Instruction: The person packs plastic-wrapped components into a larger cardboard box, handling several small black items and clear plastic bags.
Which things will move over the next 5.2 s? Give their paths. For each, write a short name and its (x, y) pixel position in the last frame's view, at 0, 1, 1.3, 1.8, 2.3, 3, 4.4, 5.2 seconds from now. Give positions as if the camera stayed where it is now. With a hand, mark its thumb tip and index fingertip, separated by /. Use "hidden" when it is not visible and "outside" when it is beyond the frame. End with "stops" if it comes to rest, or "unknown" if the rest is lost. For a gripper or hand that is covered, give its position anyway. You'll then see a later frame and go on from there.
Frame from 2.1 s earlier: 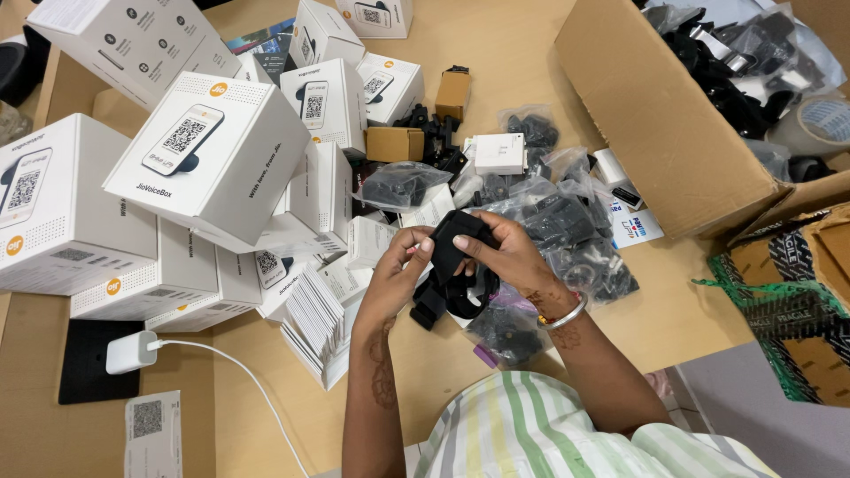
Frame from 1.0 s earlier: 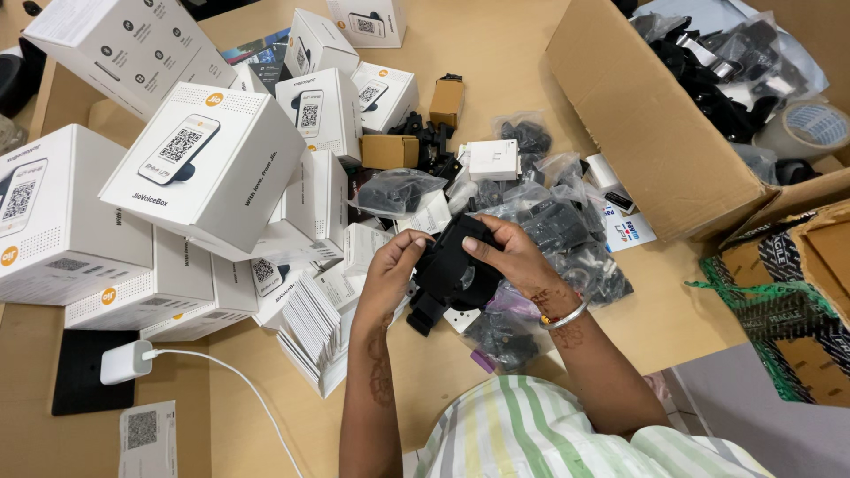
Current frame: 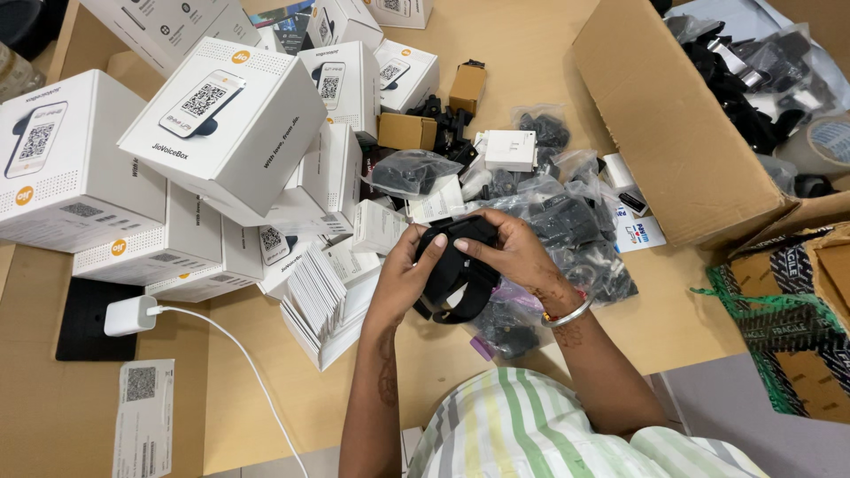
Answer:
black strap with plastic mount: (456, 262) (459, 278) (460, 296) (496, 273) (535, 232) (532, 205) (519, 220) (527, 210)
left hand: (442, 238)/(443, 238) (455, 278)/(451, 250) (458, 293)/(452, 272) (488, 267)/(475, 256) (520, 227)/(509, 217) (541, 206)/(520, 195) (521, 210)/(511, 198) (526, 228)/(530, 207)
right hand: (460, 246)/(457, 230) (468, 274)/(466, 256) (469, 292)/(469, 277) (504, 280)/(505, 262) (544, 242)/(541, 209) (539, 204)/(533, 179) (526, 210)/(527, 194) (554, 198)/(535, 205)

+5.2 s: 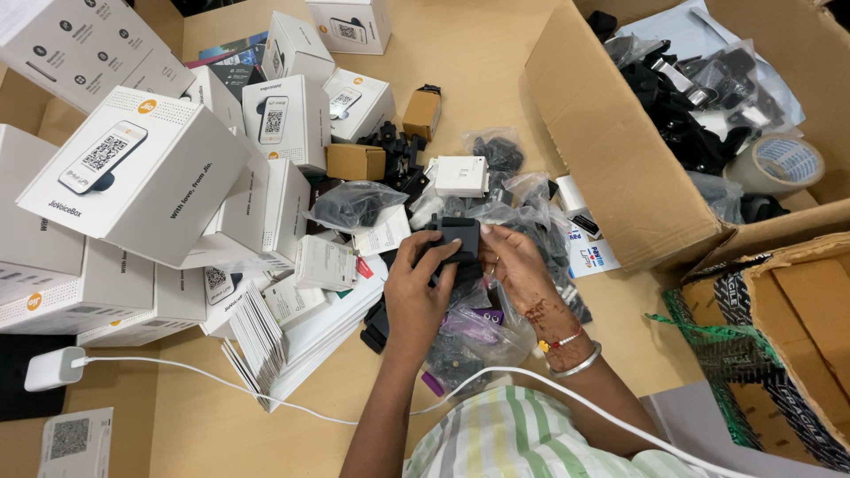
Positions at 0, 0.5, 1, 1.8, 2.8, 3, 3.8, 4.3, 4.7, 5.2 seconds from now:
black strap with plastic mount: (457, 244) (454, 245) (448, 246) (445, 258) (450, 262) (447, 261) (446, 260) (451, 264) (455, 265) (468, 247)
left hand: (453, 264)/(453, 244) (446, 252)/(423, 226) (448, 255)/(433, 234) (449, 267)/(434, 241) (445, 264)/(435, 249) (442, 260)/(437, 253) (444, 260)/(429, 239) (447, 265)/(431, 238) (449, 264)/(438, 241) (462, 293)/(440, 254)
right hand: (487, 229)/(471, 236) (474, 242)/(467, 235) (466, 251)/(462, 239) (460, 267)/(455, 230) (463, 263)/(454, 246) (462, 263)/(457, 250) (459, 265)/(459, 238) (456, 275)/(453, 245) (460, 273)/(457, 249) (476, 246)/(470, 234)

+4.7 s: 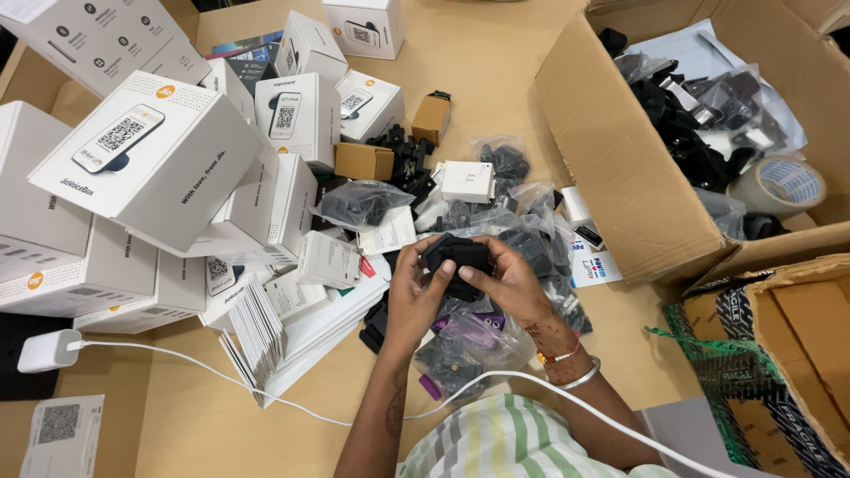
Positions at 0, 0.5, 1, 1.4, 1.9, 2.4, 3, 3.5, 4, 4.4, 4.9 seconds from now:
black strap with plastic mount: (458, 263) (472, 247) (466, 248) (465, 249) (465, 246) (463, 250) (440, 275) (441, 281) (432, 286) (439, 288) (439, 301)
left hand: (453, 262)/(443, 238) (463, 293)/(442, 252) (446, 279)/(435, 245) (444, 279)/(438, 245) (440, 261)/(427, 248) (436, 262)/(433, 252) (436, 290)/(413, 292) (433, 297)/(411, 277) (414, 304)/(401, 271) (422, 306)/(423, 284) (422, 313)/(415, 293)
right hand: (463, 272)/(461, 248) (480, 246)/(475, 234) (474, 254)/(471, 238) (472, 255)/(471, 236) (470, 254)/(473, 236) (466, 273)/(475, 243) (441, 305)/(457, 271) (438, 311)/(459, 267) (429, 315)/(435, 263) (434, 318)/(435, 273) (433, 329)/(436, 286)

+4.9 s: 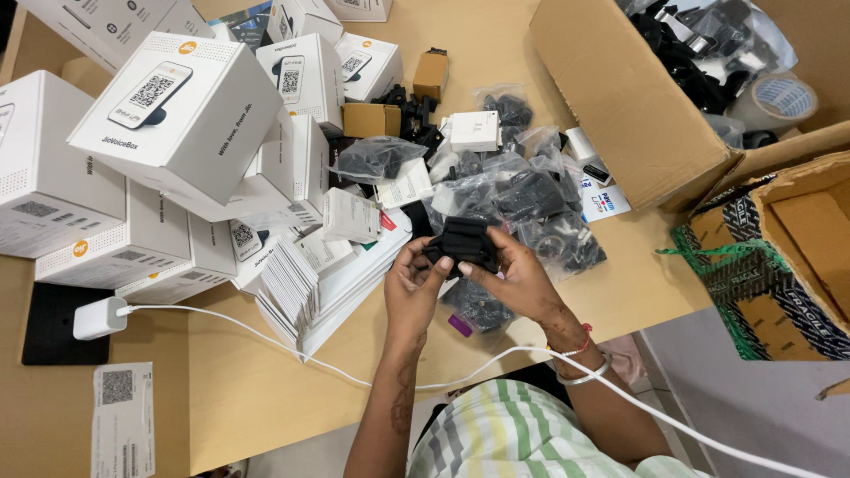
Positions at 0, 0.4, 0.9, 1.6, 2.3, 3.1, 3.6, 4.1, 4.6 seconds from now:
black strap with plastic mount: (465, 246) (497, 214) (610, 131) (729, 20) outside outside outside hidden hidden
left hand: (450, 258)/(440, 242) (485, 227)/(470, 213) (590, 147)/(570, 143) (670, 28)/outside (655, 72)/(640, 37) (655, 64)/(648, 34) (660, 63)/(652, 29) (611, 130)/(619, 85) (503, 221)/(497, 189)
right hand: (464, 270)/(461, 231) (500, 232)/(508, 188) (604, 166)/(640, 98) (725, 29)/(732, 7) outside (621, 1)/outside (628, 7)/outside outside (522, 119)/(519, 110)

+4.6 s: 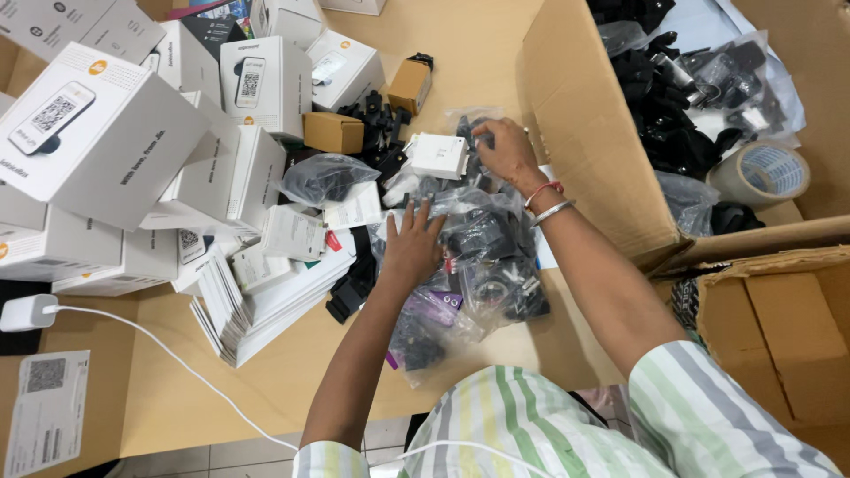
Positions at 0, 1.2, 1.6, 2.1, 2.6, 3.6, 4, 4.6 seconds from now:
clear plastic bag with black component: (478, 134) (479, 137) (484, 129) (452, 132) (392, 206) (378, 222) (378, 230) (364, 240)
left hand: (443, 249)/(442, 215) (433, 236)/(429, 194) (436, 235)/(432, 193) (430, 214)/(424, 190) (375, 224)/(376, 209) (349, 262)/(347, 228) (348, 278)/(348, 234) (352, 250)/(336, 220)
right hand: (478, 144)/(477, 134) (466, 148)/(509, 116) (473, 139)/(506, 123) (445, 146)/(481, 116) (404, 202)/(413, 184) (389, 212)/(399, 202) (400, 206)/(404, 209) (382, 224)/(387, 215)

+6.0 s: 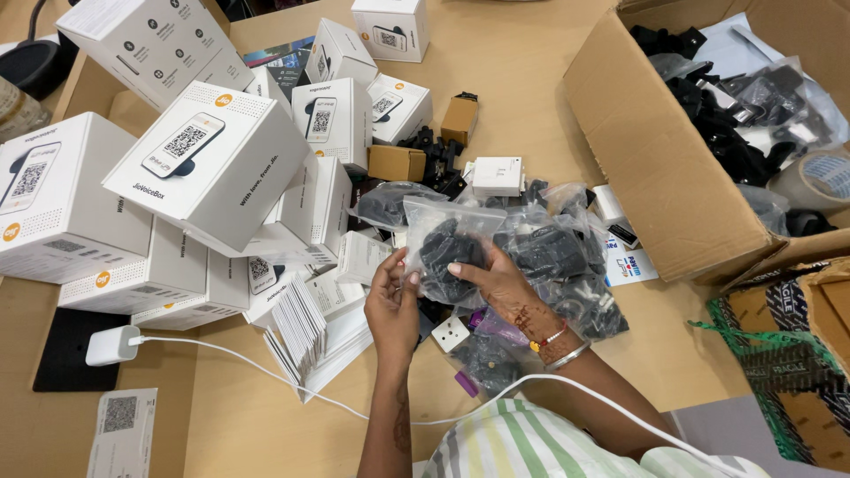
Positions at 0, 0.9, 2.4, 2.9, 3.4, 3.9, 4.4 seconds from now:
clear plastic bag with black component: (449, 254) (448, 266) (446, 247) (467, 268) (474, 265) (487, 256) (519, 259)
left hand: (416, 272)/(405, 249) (433, 274)/(417, 253) (415, 275)/(409, 257) (461, 285)/(450, 274) (473, 279)/(453, 266) (484, 277)/(471, 264) (495, 279)/(489, 264)
right hand: (455, 267)/(453, 237) (449, 271)/(453, 242) (459, 286)/(461, 231) (506, 304)/(489, 233) (523, 280)/(514, 248) (555, 250)/(539, 233) (532, 259)/(518, 240)

